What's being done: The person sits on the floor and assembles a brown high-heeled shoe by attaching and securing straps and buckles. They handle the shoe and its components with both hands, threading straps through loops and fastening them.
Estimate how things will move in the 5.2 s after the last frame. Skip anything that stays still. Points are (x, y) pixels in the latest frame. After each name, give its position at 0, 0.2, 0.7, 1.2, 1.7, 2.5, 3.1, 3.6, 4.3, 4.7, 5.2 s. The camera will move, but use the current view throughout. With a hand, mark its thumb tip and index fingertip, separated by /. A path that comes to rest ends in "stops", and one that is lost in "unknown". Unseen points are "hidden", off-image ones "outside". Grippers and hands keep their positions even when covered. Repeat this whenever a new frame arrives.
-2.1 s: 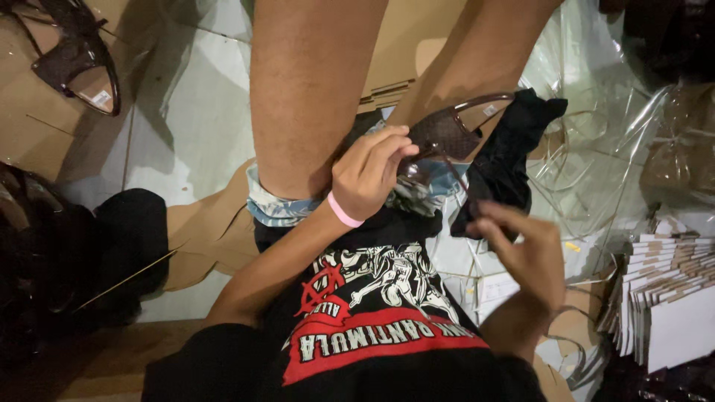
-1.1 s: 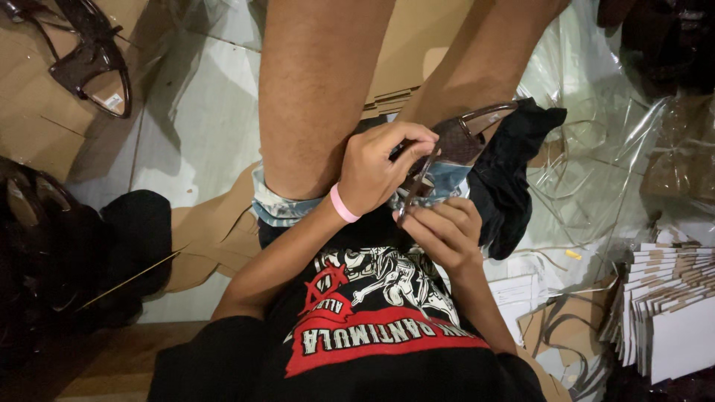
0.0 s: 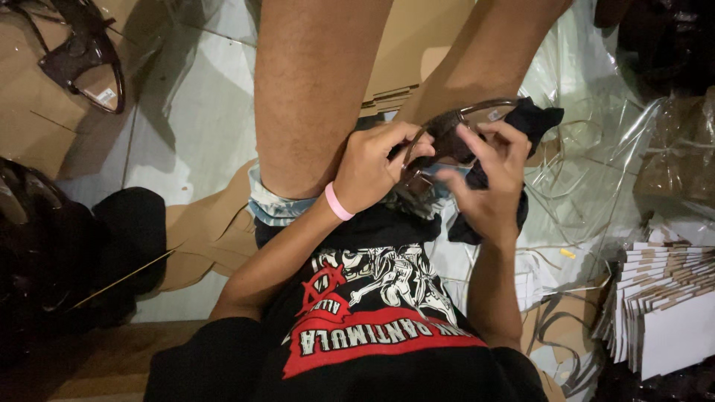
brown high-heeled shoe: (442, 138) (442, 134) (455, 143) (451, 143) (457, 160) (453, 157) (453, 154) (454, 153) (453, 153) (455, 159) (454, 160)
left hand: (424, 147)/(422, 138) (422, 146)/(421, 135) (430, 143)/(431, 137) (436, 144)/(435, 138) (441, 160)/(438, 154) (440, 174)/(443, 135) (445, 170)/(447, 147) (445, 172)/(443, 154) (437, 146)/(435, 143) (440, 142)/(436, 136) (444, 152)/(442, 141)
right hand: (438, 165)/(465, 132) (448, 147)/(462, 133) (528, 212)/(526, 212) (450, 162)/(459, 150) (467, 188)/(477, 182) (458, 190)/(466, 184) (450, 177)/(460, 167) (452, 173)/(458, 170) (446, 176)/(453, 175) (449, 184)/(457, 185) (450, 182)/(456, 183)

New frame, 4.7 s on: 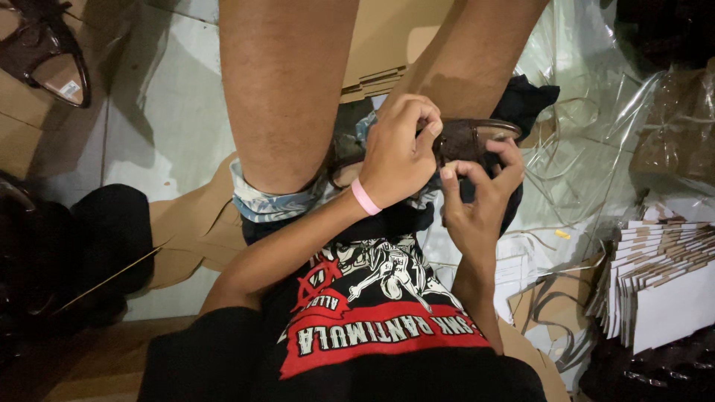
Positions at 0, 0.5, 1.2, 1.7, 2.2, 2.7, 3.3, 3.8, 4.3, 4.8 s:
left hand: (433, 125)/(429, 119) (438, 136)/(435, 124) (439, 125)/(433, 124) (429, 160)/(430, 126) (435, 147)/(436, 130) (437, 156)/(436, 134) (435, 160)/(439, 141) stops
right hand: (444, 169)/(452, 170) (444, 166)/(451, 167) (436, 179)/(445, 177) (441, 183)/(445, 182) (451, 210)/(458, 207) (472, 190)/(452, 194) (556, 184)/(529, 155) (483, 158)/(494, 146) (499, 171)/(496, 155) (472, 169)/(471, 155)

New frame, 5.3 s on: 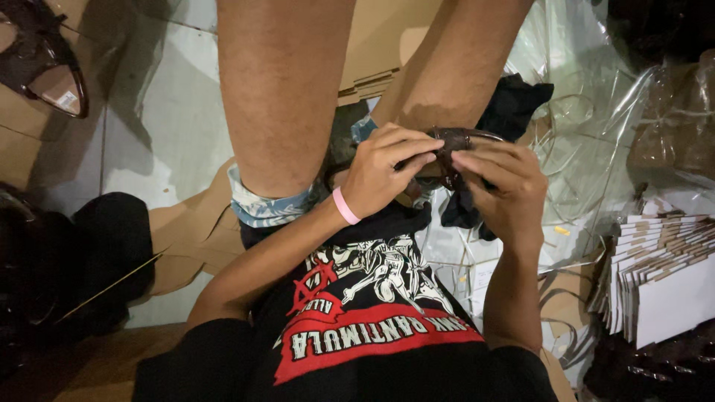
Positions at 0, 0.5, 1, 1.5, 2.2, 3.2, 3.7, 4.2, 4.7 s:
brown high-heeled shoe: (445, 153) (441, 156) (430, 160) (423, 166) (425, 183) (428, 168) stops
left hand: (431, 158)/(438, 141) (426, 148)/(437, 129) (402, 169)/(403, 140) (392, 149)/(409, 143) (417, 175)/(428, 176) (395, 171)/(407, 168) (398, 178)/(399, 168) (415, 171)/(415, 166) (414, 174)/(407, 172)
right hand: (461, 163)/(462, 153) (435, 173)/(457, 130) (445, 169)/(459, 134) (445, 165)/(468, 128) (442, 174)/(453, 140) (445, 169)/(437, 151) (442, 178)/(442, 152) stops

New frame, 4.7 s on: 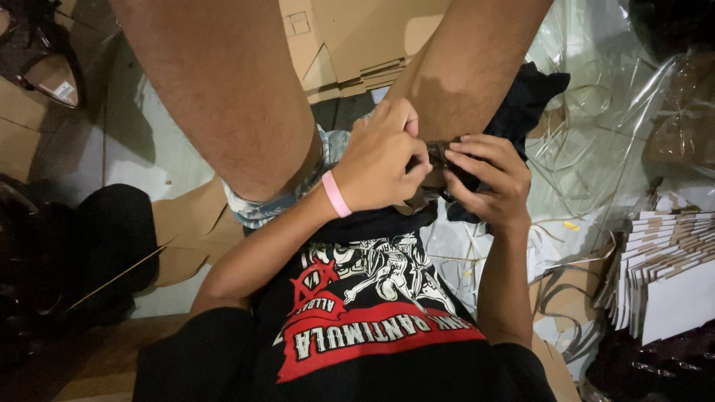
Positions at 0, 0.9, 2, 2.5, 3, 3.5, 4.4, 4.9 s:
brown high-heeled shoe: (437, 163) (444, 168) (445, 167) (438, 170) (438, 160) (433, 149) (428, 151) (438, 154)
left hand: (421, 171)/(413, 168) (441, 165)/(433, 161) (440, 165)/(425, 162) (439, 183)/(431, 143) (421, 175)/(426, 146) (417, 163)/(416, 129) (426, 162)/(415, 130) (424, 158)/(421, 140)
right hand: (449, 169)/(451, 152) (463, 187)/(461, 158) (463, 176)/(467, 160) (461, 179)/(469, 163) (466, 176)/(469, 160) (463, 136)/(468, 129) (462, 122)/(465, 115) (473, 141)/(477, 129)

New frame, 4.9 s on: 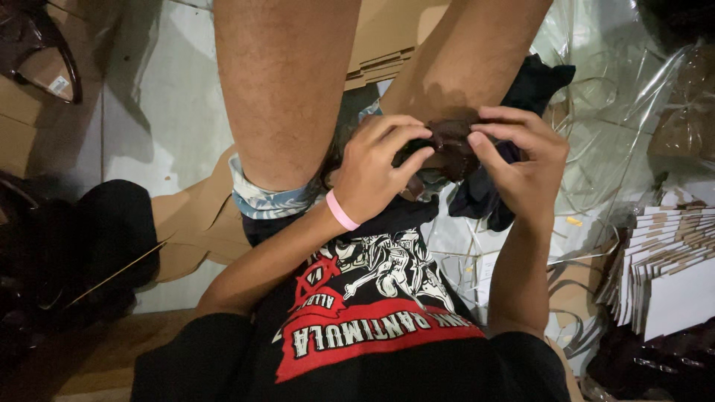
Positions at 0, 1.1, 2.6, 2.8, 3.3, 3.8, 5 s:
brown high-heeled shoe: (440, 148) (443, 165) stops
left hand: (426, 153)/(423, 135) (442, 148)/(433, 135) (430, 177)/(428, 156) (428, 173)/(430, 154) (428, 161)/(426, 153) (426, 155)/(423, 151) (437, 142)/(433, 140)
right hand: (476, 136)/(480, 124) (475, 139)/(479, 132) (470, 171)/(478, 149) (469, 170)/(479, 165) (461, 168)/(470, 165) (459, 165)/(470, 162) (449, 174)/(459, 175)

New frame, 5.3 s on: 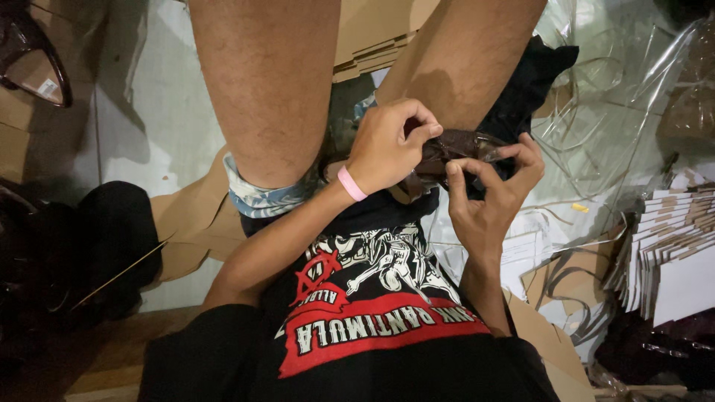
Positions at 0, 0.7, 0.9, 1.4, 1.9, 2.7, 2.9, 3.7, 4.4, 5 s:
left hand: (436, 128)/(432, 127) (441, 131)/(435, 131) (438, 130)/(432, 132) (437, 135)/(430, 128) (433, 131)/(425, 132) (430, 156)/(423, 113) (422, 169)/(419, 123) (417, 164)/(418, 133) (436, 165)/(442, 149) (433, 170)/(431, 133)
right hand: (450, 167)/(459, 168) (445, 162)/(459, 164) (445, 166)/(457, 169) (438, 163)/(452, 163) (440, 166)/(450, 168) (474, 164)/(480, 159) (484, 154)/(487, 144) (465, 147)/(471, 142) (463, 143)/(466, 142) (485, 140)/(475, 135)

